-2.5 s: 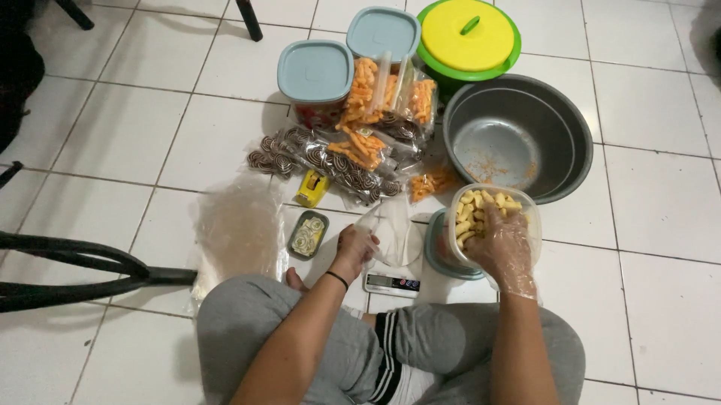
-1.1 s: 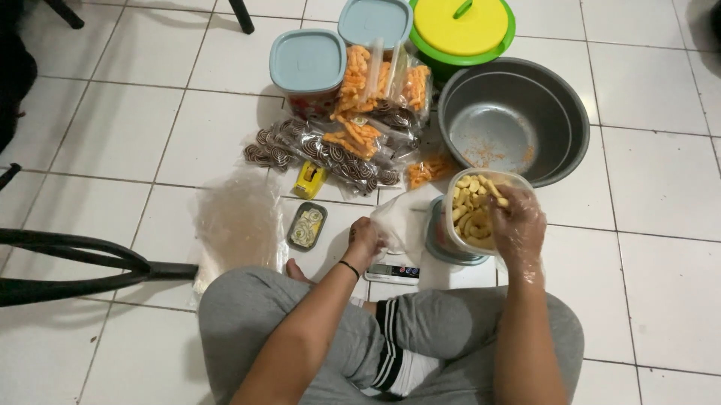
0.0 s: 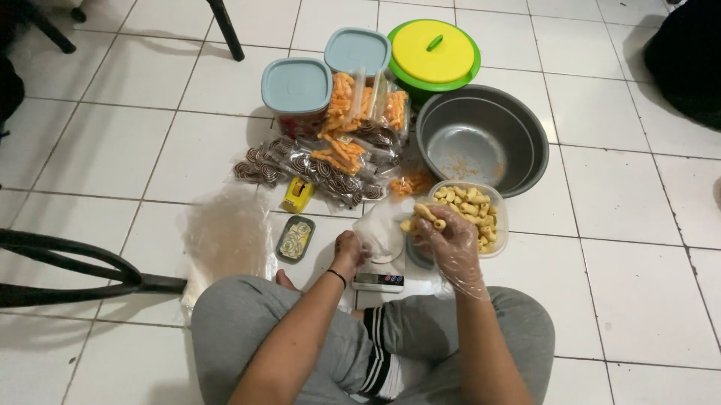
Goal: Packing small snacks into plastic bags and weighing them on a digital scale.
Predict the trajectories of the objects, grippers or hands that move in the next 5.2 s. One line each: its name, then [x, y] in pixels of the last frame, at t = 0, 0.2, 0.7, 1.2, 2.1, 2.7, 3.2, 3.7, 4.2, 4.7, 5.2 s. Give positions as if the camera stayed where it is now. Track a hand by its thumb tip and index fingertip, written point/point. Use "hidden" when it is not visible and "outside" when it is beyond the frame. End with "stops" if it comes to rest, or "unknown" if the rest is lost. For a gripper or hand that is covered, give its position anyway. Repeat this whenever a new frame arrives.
clear plastic bag: [383, 228] [380, 231] [378, 230] [378, 231] [371, 234] [370, 236] [373, 237] [371, 233] [374, 231] [374, 223] [377, 217]
handful of yellow puffed snacks: [424, 217] [399, 215] [388, 212] [393, 214] [366, 237] [366, 239] [367, 240] [367, 238] hidden hidden hidden
handful of yellow puffed snacks: hidden hidden hidden hidden hidden [458, 220] [438, 208] [382, 216] [372, 228] hidden hidden
left hand: [352, 235]/[356, 235] [354, 235]/[355, 234] [359, 230]/[366, 234] [360, 243]/[366, 234] [364, 234]/[368, 236] [364, 238]/[367, 236] [363, 235]/[369, 236] [360, 234]/[371, 235] [357, 231]/[367, 233] [362, 211]/[364, 217] [348, 210]/[351, 208]
right hand: [421, 221]/[425, 210] [395, 220]/[398, 209] [386, 225]/[388, 212] [397, 227]/[395, 212] [445, 233]/[457, 197] [452, 224]/[452, 212] [430, 216]/[433, 199] [381, 231]/[379, 211] [365, 241]/[372, 216] [387, 237]/[381, 233] [399, 228]/[401, 219]

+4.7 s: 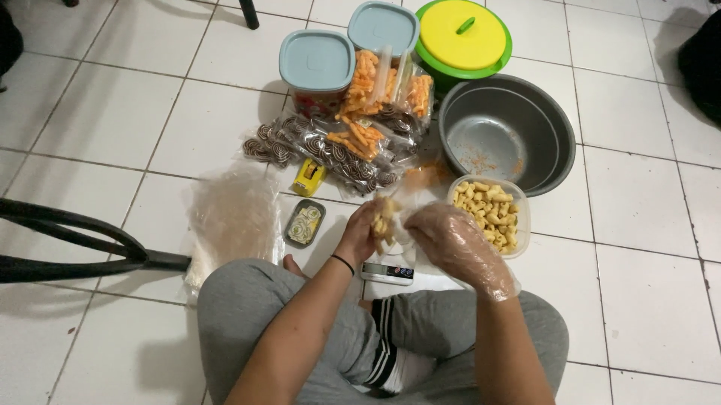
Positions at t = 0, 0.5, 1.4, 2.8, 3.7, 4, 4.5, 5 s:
clear plastic bag: [394, 214] [397, 207] [352, 167] [371, 178] [386, 188] [379, 193] [376, 200] [384, 198]
white digital scale: [389, 259] [389, 259] [385, 255] [378, 237] stops
left hand: [380, 199]/[381, 205] [365, 196]/[367, 195] [334, 184]/[333, 181] [352, 192]/[351, 190] [369, 201]/[366, 195] [364, 195]/[365, 195] [360, 194]/[366, 199] [356, 197]/[356, 197]
right hand: [412, 232]/[406, 227] [420, 221]/[423, 212] [389, 283]/[392, 239] [404, 239]/[406, 224] [396, 214]/[399, 207] [400, 211]/[401, 208] [400, 207]/[399, 210] [410, 205]/[411, 203]

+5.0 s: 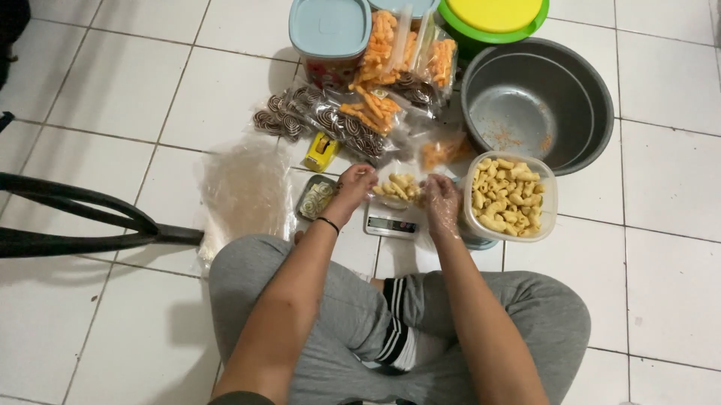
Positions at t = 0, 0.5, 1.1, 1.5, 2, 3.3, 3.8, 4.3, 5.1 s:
clear plastic bag: [402, 172] [403, 176] [401, 174] [400, 186] [396, 191] [407, 200] [408, 198] [402, 182] [410, 177]
left hand: [373, 170]/[373, 170] [371, 177]/[373, 175] [373, 179]/[376, 176] [377, 181]/[376, 188] [377, 170]/[376, 178] [385, 174]/[380, 180] [377, 171]/[378, 180] [370, 167]/[372, 177] [391, 187]/[386, 191]
right hand: [430, 180]/[432, 177] [428, 196]/[439, 189] [422, 184]/[443, 171] [417, 188]/[420, 183] [398, 218]/[398, 209] [458, 197]/[467, 180] [456, 198]/[463, 188] [426, 214]/[473, 166] [440, 153]/[448, 118]

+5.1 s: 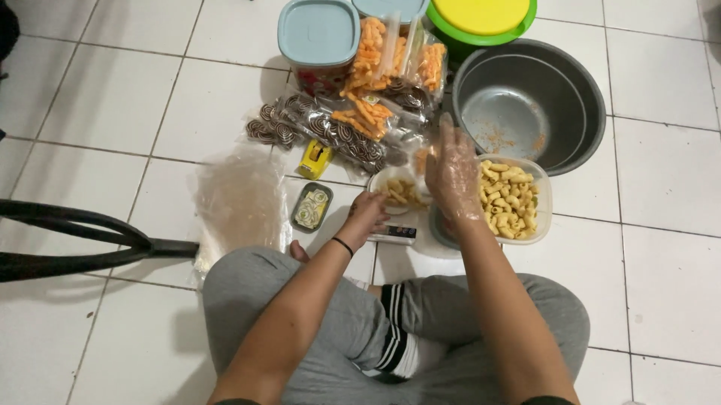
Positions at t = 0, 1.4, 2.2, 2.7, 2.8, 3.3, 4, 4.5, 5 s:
clear plastic bag: [403, 182] [402, 177] [388, 193] [340, 162] [346, 160] [356, 164] [379, 178] [398, 178] [398, 180]
left hand: [385, 192]/[381, 196] [378, 193]/[368, 192] [382, 193]/[380, 192] [335, 170]/[333, 169] [338, 168]/[336, 168] [348, 169]/[346, 170] [368, 180]/[364, 178] [383, 185]/[371, 174] [364, 183]/[352, 173]
right hand: [431, 157]/[438, 123] [412, 189]/[447, 174] [414, 217]/[408, 209] [434, 253]/[412, 235] [435, 254]/[412, 235] [423, 257]/[417, 237] [410, 233]/[413, 210] [415, 218]/[418, 208] [412, 228]/[432, 206]

